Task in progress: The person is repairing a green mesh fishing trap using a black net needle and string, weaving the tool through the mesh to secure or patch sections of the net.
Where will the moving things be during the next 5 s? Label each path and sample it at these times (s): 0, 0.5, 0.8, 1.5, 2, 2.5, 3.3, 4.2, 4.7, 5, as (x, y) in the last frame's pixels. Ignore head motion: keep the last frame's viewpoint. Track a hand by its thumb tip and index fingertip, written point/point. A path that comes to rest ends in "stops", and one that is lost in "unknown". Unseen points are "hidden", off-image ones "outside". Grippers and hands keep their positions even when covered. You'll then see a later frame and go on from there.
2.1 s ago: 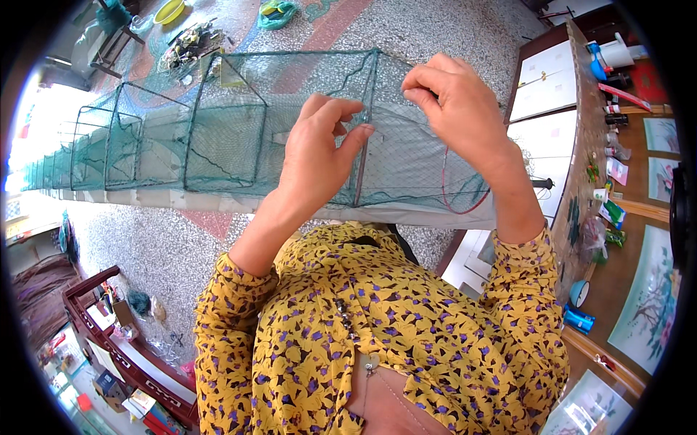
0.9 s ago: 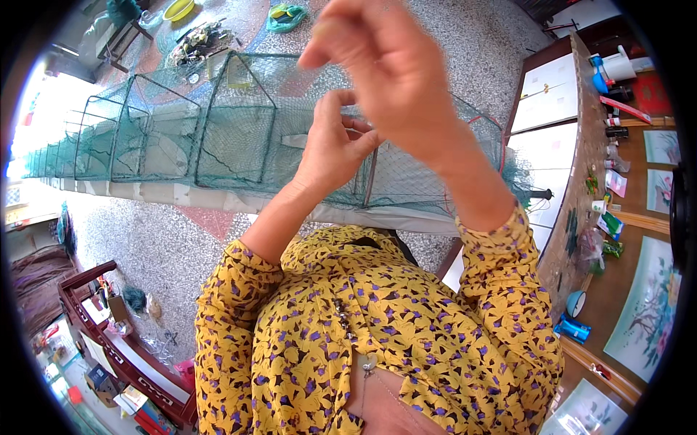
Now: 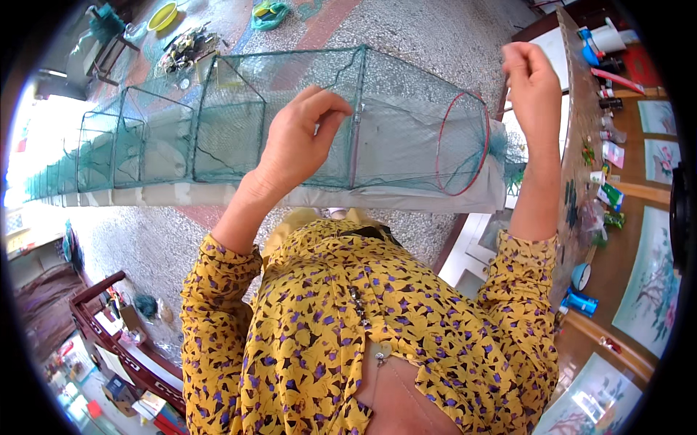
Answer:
black net needle with string: (509, 78) (408, 109) (404, 109) (425, 102) (417, 93) (401, 98) (398, 77) (586, 194) (411, 104) (396, 101)
left hand: (339, 115)/(346, 112) (379, 138)/(370, 127) (365, 129)/(363, 126) (364, 143)/(367, 141) (364, 148)/(351, 110) (371, 146)/(348, 103) (372, 143)/(351, 106) (366, 145)/(364, 119) (371, 143)/(359, 114) (375, 142)/(355, 113)
right hand: (498, 53)/(495, 59) (386, 108)/(401, 113) (380, 111)/(396, 114) (420, 91)/(413, 91) (406, 90)/(404, 87) (391, 97)/(390, 92) (393, 44)/(394, 38) (643, 164)/(625, 158) (401, 102)/(401, 98) (379, 101)/(384, 94)

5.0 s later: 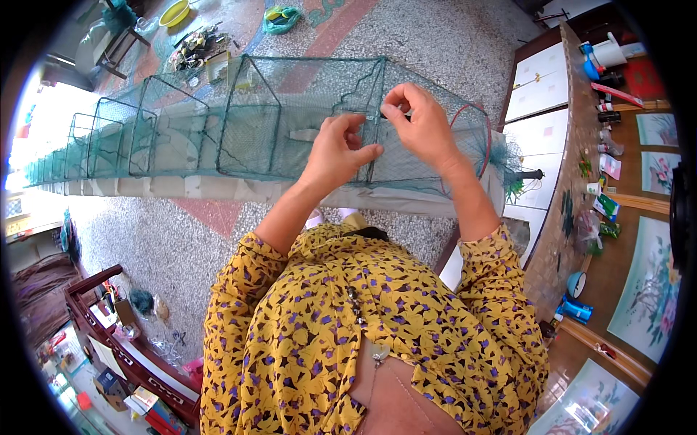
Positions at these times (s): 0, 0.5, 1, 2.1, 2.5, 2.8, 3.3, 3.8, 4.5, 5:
black net needle with string: (401, 111) (447, 118) (559, 150) (421, 126) (399, 124) (373, 122) (370, 114) (563, 269) (419, 139) (383, 131)
left hand: (379, 150)/(361, 121) (381, 150)/(366, 127) (378, 151)/(359, 117) (374, 151)/(364, 135) (378, 150)/(361, 132) (378, 150)/(361, 135) (383, 149)/(362, 124) (377, 152)/(369, 116) (376, 162)/(367, 148) (378, 158)/(355, 137)
right hand: (384, 110)/(389, 104) (339, 109)/(346, 106) (661, 172)/(650, 167) (407, 123)/(409, 119) (378, 120)/(380, 110) (361, 121)/(365, 115) (357, 75)/(358, 68) (646, 318)/(631, 303) (407, 136)/(409, 133) (363, 124)/(369, 121)

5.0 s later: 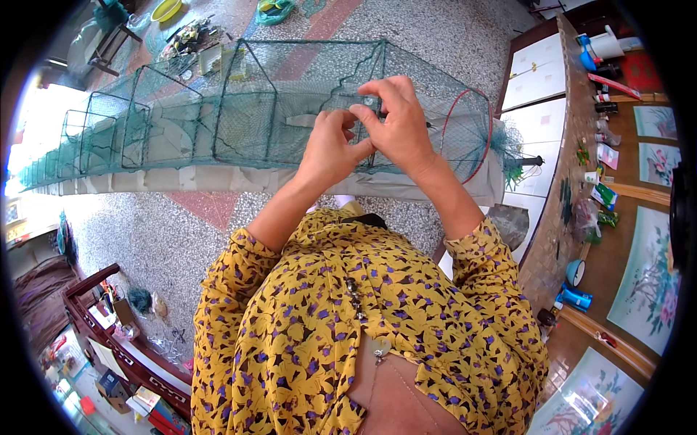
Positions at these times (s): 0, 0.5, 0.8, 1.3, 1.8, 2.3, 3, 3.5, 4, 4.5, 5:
black net needle with string: (383, 115) (347, 74) (509, 112) (540, 163) (429, 124) (397, 115) (378, 52) (526, 148) (433, 127) (397, 127) (427, 133)
left hand: (378, 143)/(354, 122) (380, 141)/(359, 112) (382, 143)/(354, 117) (381, 140)/(393, 116) (360, 152)/(367, 149) (365, 144)/(366, 145) (370, 146)/(357, 113) (378, 141)/(381, 106) (359, 161)/(365, 159) (363, 158)/(366, 158) (356, 159)/(359, 151)
right hand: (363, 108)/(369, 105) (306, 73)/(319, 64) (630, 120)/(593, 94) (637, 168)/(616, 137) (414, 121)/(416, 119) (378, 115)/(379, 106) (384, 16)/(372, 23) (636, 135)/(594, 108) (419, 125)/(421, 121) (377, 122)/(381, 115) (317, 132)/(326, 125)

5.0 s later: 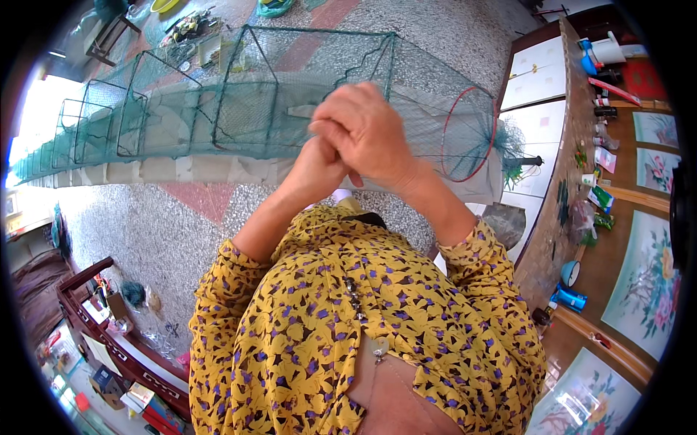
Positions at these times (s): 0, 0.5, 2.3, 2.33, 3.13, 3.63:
black net needle with string: (437, 130) (515, 154) hidden hidden hidden (415, 138)
left hand: (359, 155)/(362, 146) (381, 144)/(383, 104) (355, 154)/(356, 137) (356, 152)/(355, 132) (348, 146)/(356, 146) (348, 172)/(355, 171)
right hand: (321, 125)/(330, 118) (613, 138)/(579, 126) (344, 141)/(358, 130) (372, 136)/(384, 123) (474, 140)/(474, 135) (410, 139)/(412, 135)

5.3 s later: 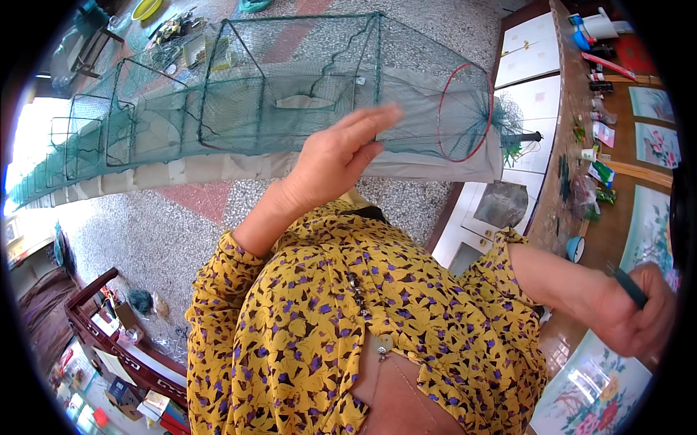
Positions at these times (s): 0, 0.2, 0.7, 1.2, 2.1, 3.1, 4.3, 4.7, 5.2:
black net needle with string: (634, 291) (610, 205) (417, 137) (392, 131) (561, 249) (455, 133) hidden (526, 263) (579, 294)
left hand: (378, 145)/(395, 120) (372, 146)/(384, 139) (350, 160)/(362, 157) (350, 153)/(358, 147) (354, 156)/(351, 125) (356, 175)/(372, 170) (363, 164)/(371, 147) (358, 157)/(357, 129) (368, 162)/(368, 127)

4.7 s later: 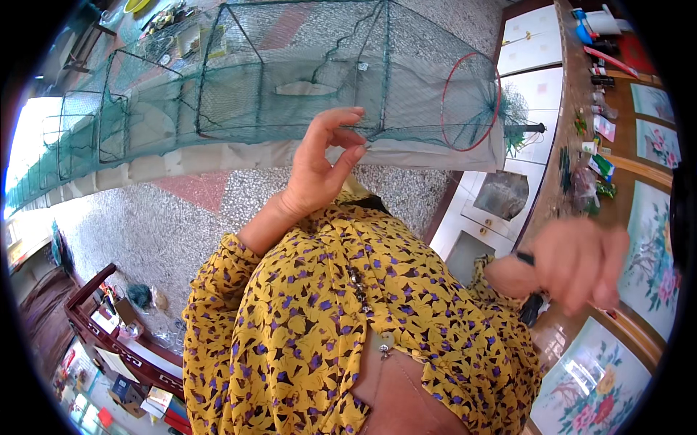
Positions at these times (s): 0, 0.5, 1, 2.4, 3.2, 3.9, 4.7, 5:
black net needle with string: (529, 260) (579, 290) (427, 164) (357, 118) (570, 270) (435, 97) (371, 86) (368, 102)
left hand: (356, 148)/(355, 119) (367, 153)/(367, 117) (348, 166)/(366, 157) (351, 140)/(358, 136) (354, 129)/(355, 117) (335, 145)/(348, 143) (339, 151)/(353, 152) (336, 154)/(349, 152)
right hand: (607, 313)/(606, 293) (614, 360)/(620, 339) (427, 174)/(423, 156) (381, 126)/(386, 121) (631, 296)/(624, 288) (442, 99)/(432, 89) (373, 104)/(370, 101) (364, 111)/(359, 109)

